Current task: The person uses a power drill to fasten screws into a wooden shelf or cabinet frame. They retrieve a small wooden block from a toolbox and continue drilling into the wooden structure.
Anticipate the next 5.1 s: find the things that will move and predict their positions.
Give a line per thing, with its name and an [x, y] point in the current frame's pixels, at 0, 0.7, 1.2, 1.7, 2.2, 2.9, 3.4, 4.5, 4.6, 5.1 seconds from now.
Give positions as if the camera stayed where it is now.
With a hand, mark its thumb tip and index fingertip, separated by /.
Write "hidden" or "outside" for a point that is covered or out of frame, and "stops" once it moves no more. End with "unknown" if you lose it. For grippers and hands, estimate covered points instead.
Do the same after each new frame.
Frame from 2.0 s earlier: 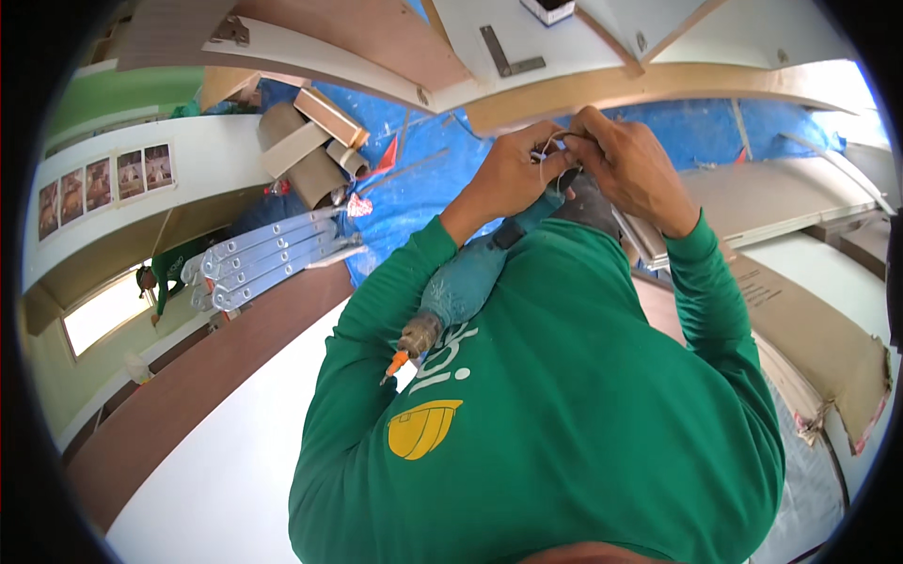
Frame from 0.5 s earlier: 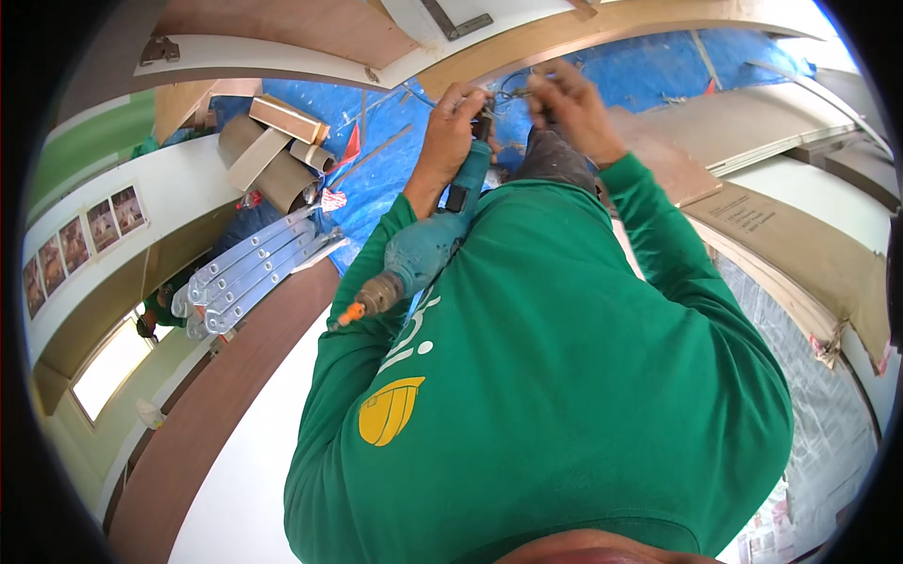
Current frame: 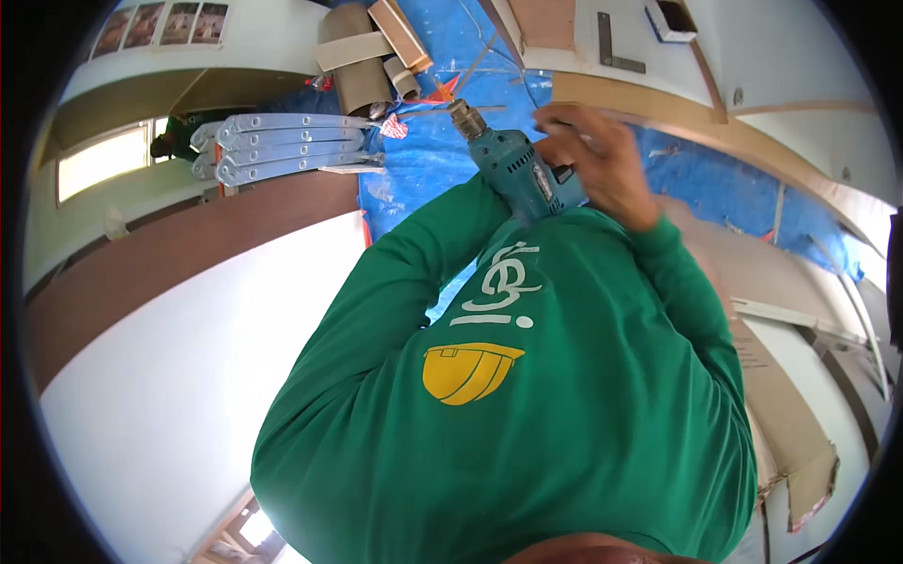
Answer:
teal power drill: [514, 172] [563, 153] [565, 179] [550, 151] [582, 110] [592, 109] [620, 128] [626, 184] [629, 183] [637, 181]
drill bit with orange collar: [443, 93] [496, 84] [485, 128] [482, 87] [542, 25] [543, 31] [600, 36] [644, 96] [650, 97] [660, 97]
left hand: [591, 152]/[603, 155] [514, 135]/[506, 113] [488, 129]/[513, 132] [485, 96]/[510, 97] [552, 44]/[561, 44] [547, 25]/[569, 47] [600, 37]/[622, 60] [628, 99]/[654, 119] [633, 101]/[657, 120] [661, 116]/[651, 122]
right hand: [565, 140]/[557, 130] [526, 114]/[514, 113] [526, 127]/[530, 128] [520, 72]/[523, 83] [568, 49]/[562, 38] [620, 41]/[602, 30] [632, 43]/[634, 41] [673, 112]/[659, 121] [679, 117]/[664, 126] [684, 119]/[673, 120]

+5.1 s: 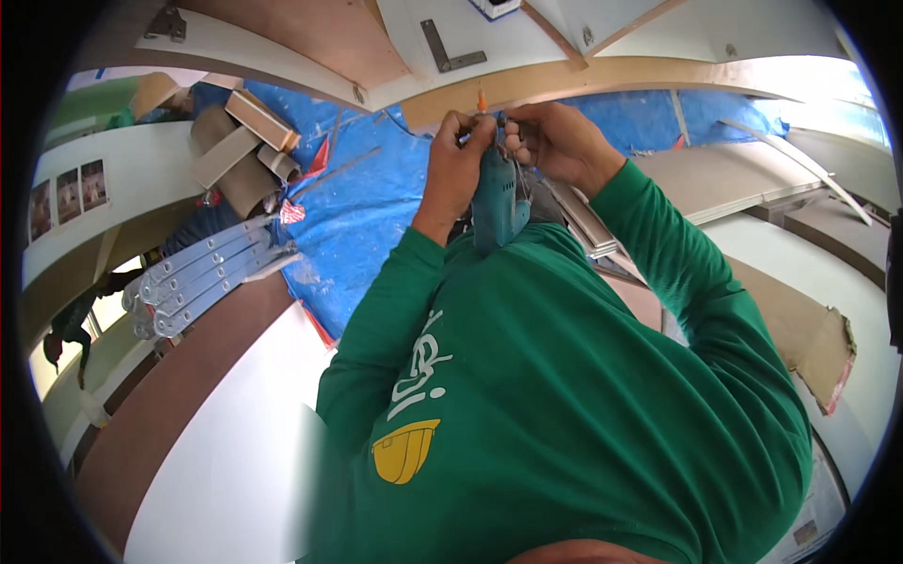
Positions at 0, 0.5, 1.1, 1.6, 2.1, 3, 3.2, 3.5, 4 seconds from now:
teal power drill: [495, 195] [493, 196] [512, 219] [514, 220] [502, 218] [474, 205] stops
drill bit with orange collar: [481, 102] [483, 114] [528, 141] [522, 140] [504, 141] [469, 114] [469, 115] [466, 114] [476, 118]
metal chuck key: [504, 121] [503, 133] [541, 161] [534, 167] [519, 155] [487, 131] [482, 133] [490, 133] [499, 141]
left hand: [489, 121]/[485, 130] [476, 125]/[488, 136] [525, 157]/[521, 165] [520, 156]/[517, 162] [503, 154]/[501, 166] [454, 118]/[482, 127] [458, 122]/[487, 135] [457, 138]/[481, 140] [469, 141]/[491, 140]
right hand: [515, 109]/[505, 116] [511, 118]/[504, 127] [534, 151]/[545, 163] [522, 155]/[526, 168] [514, 142]/[519, 152] [511, 151]/[496, 132] [510, 143]/[495, 135] [508, 135]/[495, 120] [501, 134]/[496, 134]

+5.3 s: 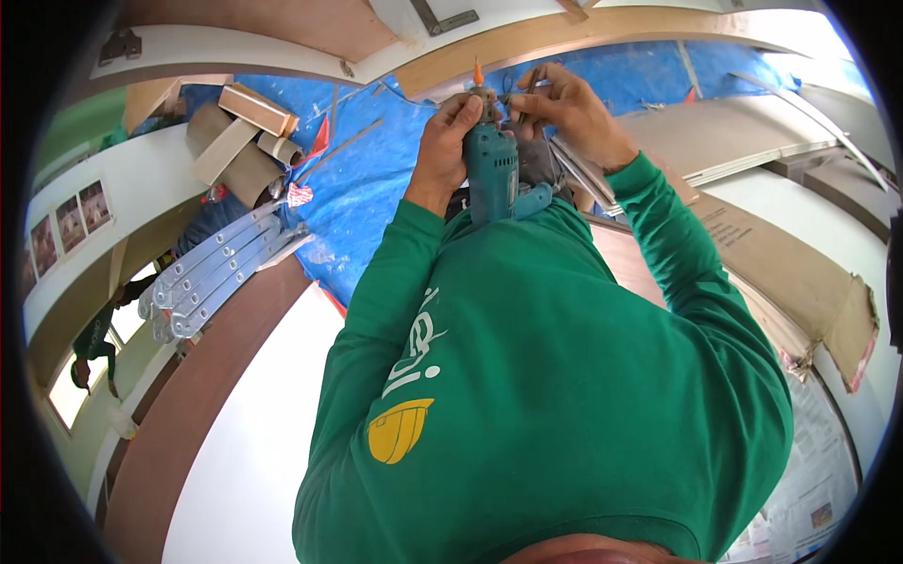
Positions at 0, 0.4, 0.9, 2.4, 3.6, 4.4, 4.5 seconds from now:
teal power drill: [491, 169] [501, 169] [502, 168] [496, 167] [556, 184] [558, 158] [556, 157]
drill bit with orange collar: [478, 75] [496, 75] [498, 75] [483, 78] hidden hidden hidden
left hand: [475, 100]/[490, 96] [495, 100]/[499, 105] [497, 99]/[503, 101] [505, 110]/[506, 113] [555, 161]/[556, 164] [555, 136]/[557, 139] [552, 135]/[554, 138]
right hand: [520, 99]/[519, 96] [532, 89]/[525, 91] [531, 91]/[521, 99] [496, 50]/[489, 60] outside outside outside

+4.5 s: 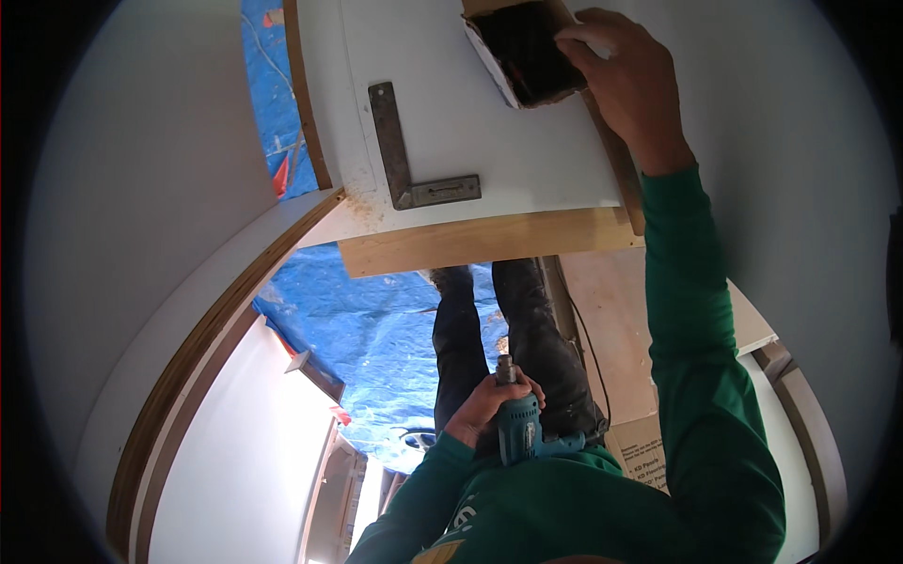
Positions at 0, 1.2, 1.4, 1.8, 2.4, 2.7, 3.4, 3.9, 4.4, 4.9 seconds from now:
teal power drill: [519, 424] [520, 420] [517, 422] [512, 421] [510, 423] [509, 398] [517, 391] [497, 377] [535, 354] [527, 348]
left hand: [527, 389]/[528, 388] [526, 383]/[524, 377] [524, 385]/[522, 380] [517, 387]/[517, 383] [518, 389]/[524, 362] [512, 355]/[504, 303] [528, 356]/[538, 328] [479, 337]/[488, 295] [425, 298]/[424, 286] [407, 275]/[416, 263]
right hand: [574, 45]/[565, 30] [500, 29]/[517, 37] [518, 29]/[534, 36] [567, 68]/[566, 72] [575, 222]/[573, 216] [551, 265]/[545, 259] [548, 315]/[538, 304] [522, 403]/[521, 349] [554, 410]/[558, 346] [554, 393]/[553, 335]

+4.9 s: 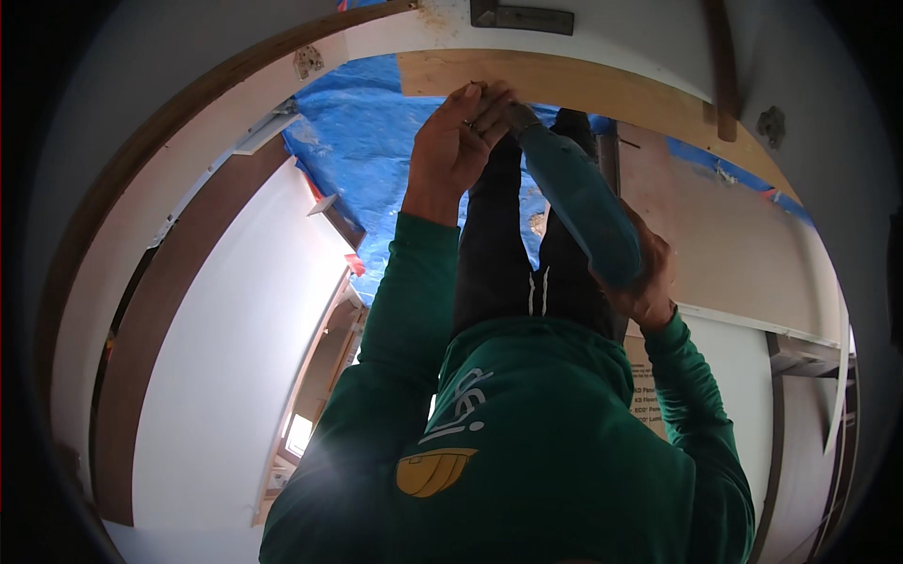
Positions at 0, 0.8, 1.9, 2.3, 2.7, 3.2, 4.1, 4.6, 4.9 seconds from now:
teal power drill: [581, 200] [638, 183] [510, 241] [508, 258] [495, 251] [493, 258] [487, 260] [489, 256] [490, 264]
black screw: [470, 121] [509, 79] outside outside outside outside outside hidden hidden
left hand: [469, 91]/[481, 83] [527, 78]/[526, 74] [541, 178]/[528, 194] [557, 217]/[543, 218] [544, 217]/[531, 217] [542, 226]/[530, 226] [531, 228]/[527, 231] [520, 202]/[526, 224] [513, 215]/[531, 221]
right hand: [596, 260]/[612, 195] [637, 251]/[630, 211] [683, 59]/[696, 16] [667, 31]/[668, 16] [663, 17]/outside [685, 36]/[685, 25] [713, 40]/[720, 27] outside outside

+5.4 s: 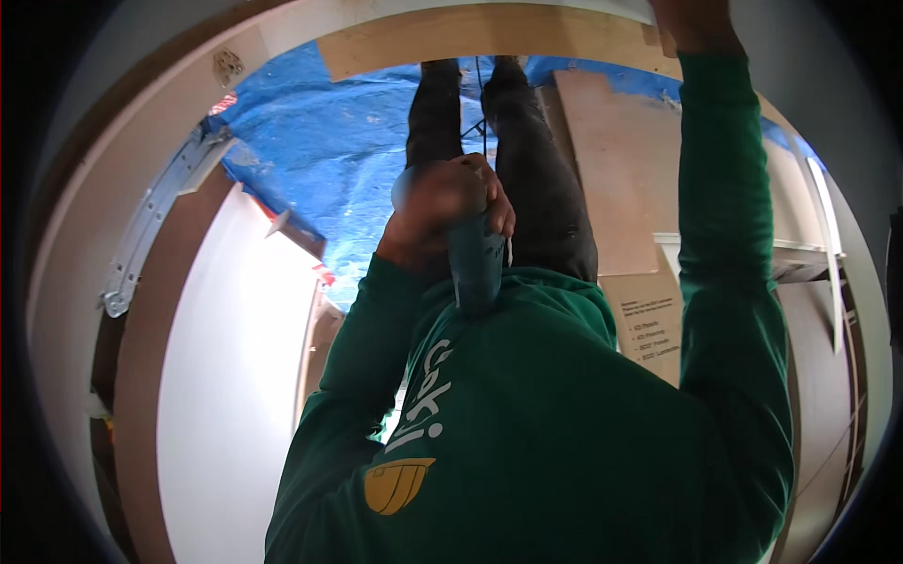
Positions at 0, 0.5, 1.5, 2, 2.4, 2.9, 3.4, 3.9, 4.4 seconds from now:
teal power drill: [476, 257] [434, 300] [358, 407] [354, 412] [353, 407] [362, 380] [363, 393] [363, 385] [371, 384]
dark screwdriver bit: hidden [454, 197] [317, 433] [310, 442] [324, 425] [307, 369] [300, 419] [293, 426] [313, 392]
left hand: [449, 198]/[485, 193] [430, 278]/[459, 247] [334, 432]/[365, 374] [303, 442]/[365, 385] [317, 436]/[375, 387] [309, 392]/[372, 346] [325, 416]/[361, 359] [304, 404]/[361, 349] [306, 396]/[371, 356]
right hand: outside [475, 155]/[469, 151] [323, 457]/[331, 414] [323, 465]/[317, 415] outside outside [309, 449]/[314, 379] [307, 447]/[312, 391] [325, 416]/[319, 359]

